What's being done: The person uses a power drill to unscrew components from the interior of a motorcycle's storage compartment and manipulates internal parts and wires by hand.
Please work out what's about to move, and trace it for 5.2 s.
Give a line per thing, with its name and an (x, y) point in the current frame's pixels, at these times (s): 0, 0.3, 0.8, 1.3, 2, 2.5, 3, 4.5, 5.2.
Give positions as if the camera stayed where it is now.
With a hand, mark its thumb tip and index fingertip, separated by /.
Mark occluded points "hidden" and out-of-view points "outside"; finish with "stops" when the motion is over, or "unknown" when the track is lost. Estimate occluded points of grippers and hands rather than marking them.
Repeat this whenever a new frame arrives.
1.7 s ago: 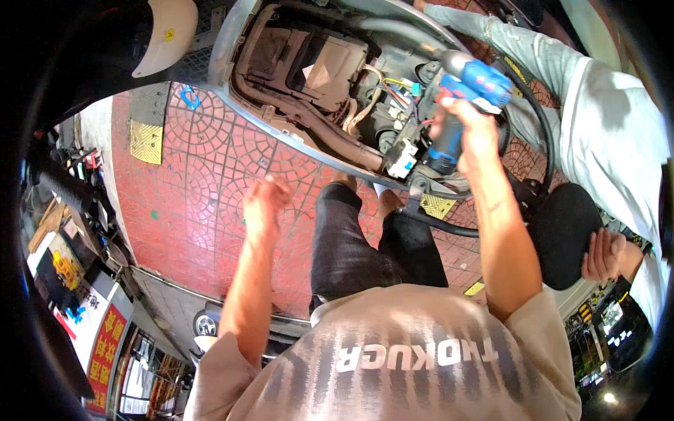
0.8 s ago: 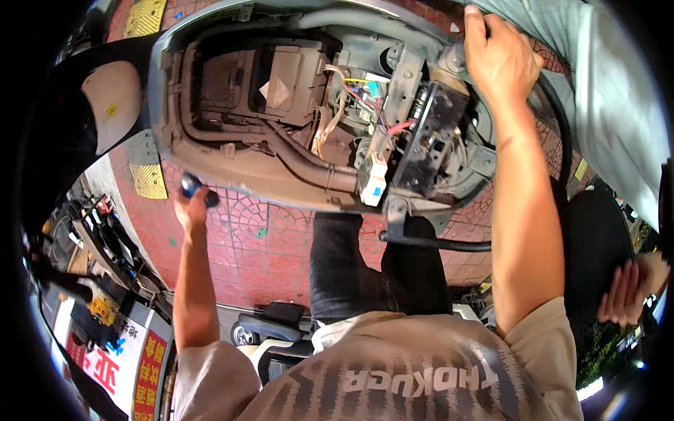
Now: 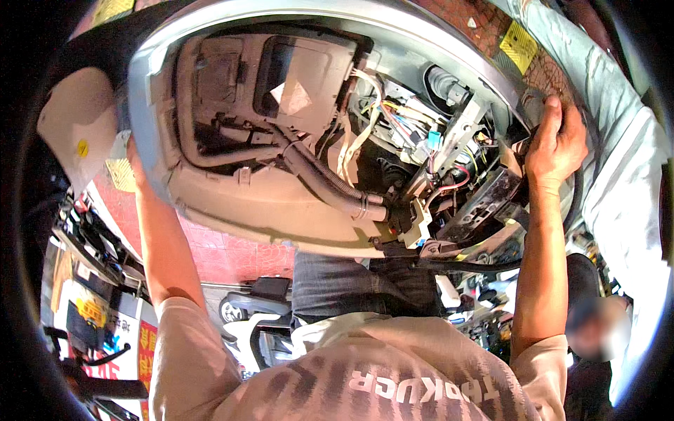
long thin metal bolt: hidden hidden hidden hidden hidden (372, 167) (357, 175) hidden (334, 151)
left hand: (134, 112)/(152, 110) (182, 100)/(145, 93) (172, 88)/(149, 83) (167, 106)/(139, 99) (177, 106)/(148, 103) (178, 102)/(151, 94) (177, 100)/(153, 93) (326, 129)/(332, 129) (307, 126)/(317, 125)
right hand: (551, 95)/(555, 111) (548, 88)/(553, 89) (320, 155)/(301, 154) (330, 149)/(326, 153) (333, 153)/(336, 160) (353, 154)/(347, 156) (345, 154)/(342, 155) (318, 160)/(308, 145) (525, 169)/(532, 154)

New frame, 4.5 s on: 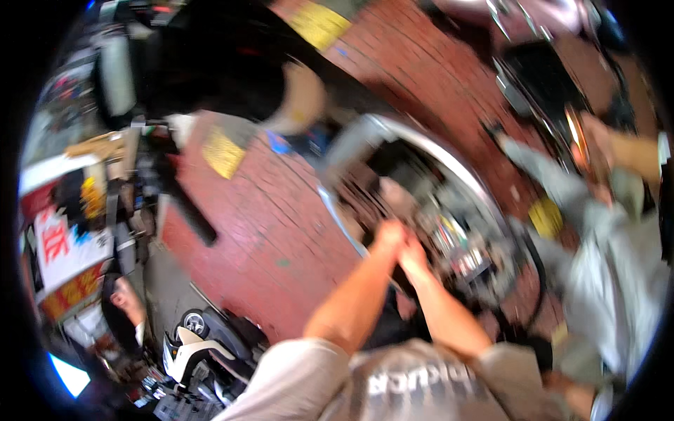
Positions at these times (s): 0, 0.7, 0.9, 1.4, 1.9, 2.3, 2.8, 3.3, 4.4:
left hand: (401, 227)/(403, 229) (398, 215)/(401, 219) (400, 215)/(402, 217) (401, 214)/(401, 214) (397, 213)/(402, 217) (395, 217)/(396, 218) (394, 220)/(398, 221) (390, 220)/(399, 223) (405, 215)/(413, 218)
right hand: (395, 234)/(392, 225) (501, 251)/(505, 245) (445, 292)/(450, 285) (479, 260)/(480, 253) (507, 208)/(520, 220) (507, 213)/(515, 221) stops

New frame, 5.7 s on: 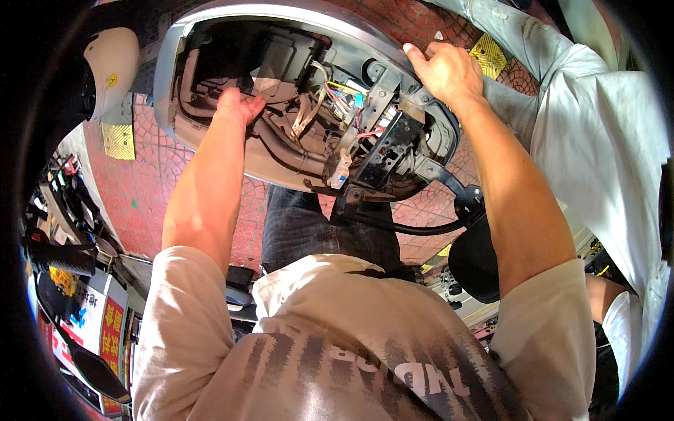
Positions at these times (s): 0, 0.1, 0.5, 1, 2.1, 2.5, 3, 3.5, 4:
left hand: (234, 89)/(246, 95) (238, 87)/(249, 93) (296, 82)/(302, 88) (315, 112)/(311, 108) (299, 176)/(307, 152) (301, 178)/(308, 156) (319, 175)/(313, 167) (329, 158)/(319, 155) (329, 153)/(327, 149)

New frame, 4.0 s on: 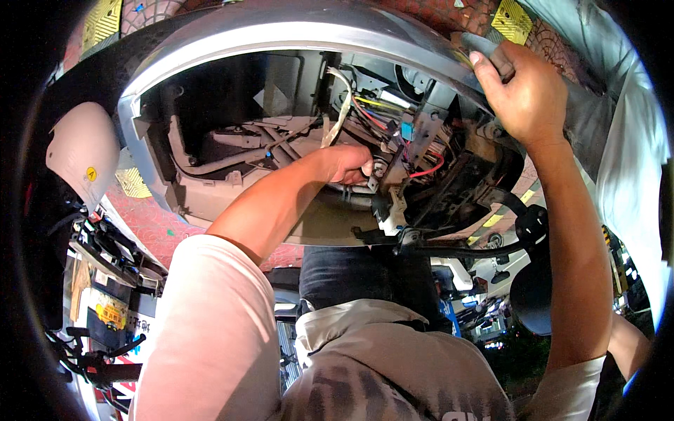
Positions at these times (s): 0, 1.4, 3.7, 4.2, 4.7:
left hand: (369, 169)/(366, 166) (364, 186)/(364, 182) (352, 161)/(350, 157) (355, 159)/(358, 148) (360, 169)/(362, 168)

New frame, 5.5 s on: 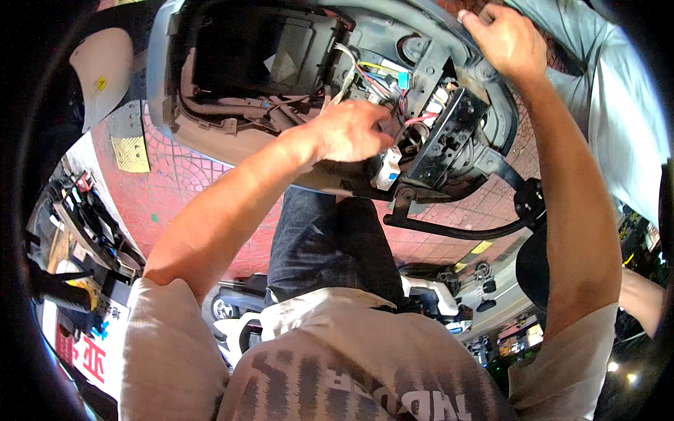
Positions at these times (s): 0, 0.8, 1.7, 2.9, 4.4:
left hand: (387, 142)/(386, 130) (260, 273)/(264, 268) (229, 304)/(232, 299) (119, 267)/(116, 266) (70, 208)/(69, 208)
right hand: (464, 16)/(488, 26) outside (255, 216)/(269, 201) (41, 171)/(45, 167) unknown

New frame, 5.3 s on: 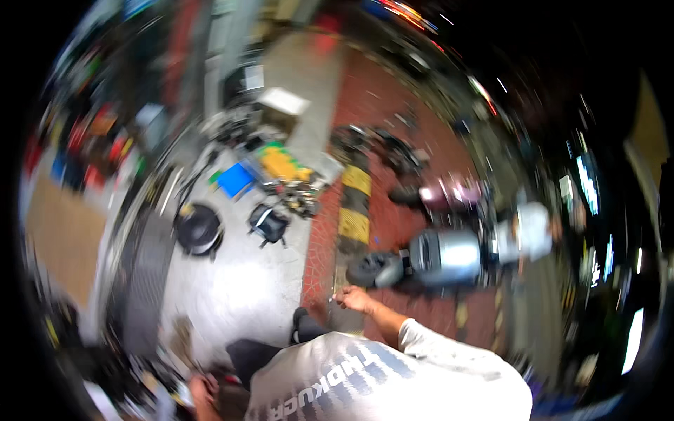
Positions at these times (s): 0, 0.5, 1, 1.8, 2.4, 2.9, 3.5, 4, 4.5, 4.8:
cigarette: (334, 296) (264, 267) hidden hidden hidden hidden (452, 311) (465, 343) (471, 330) (471, 329)
left hand: (198, 373)/(203, 378) (263, 262)/(259, 271) (281, 301)/(281, 306) (387, 323)/(384, 322) (443, 304)/(439, 307) (441, 315)/(439, 317) (455, 310)/(452, 311) (465, 339)/(463, 340) (471, 326)/(469, 328) (471, 324)/(469, 327)
right hand: (331, 296)/(335, 299) (385, 366)/(380, 373) (378, 394)/(371, 398) (446, 404)/(441, 406) (440, 401)/(435, 403) (488, 346)/(485, 348) (495, 285)/(496, 289) (482, 281)/(482, 280) (477, 288)/(474, 282) (476, 289)/(474, 283)

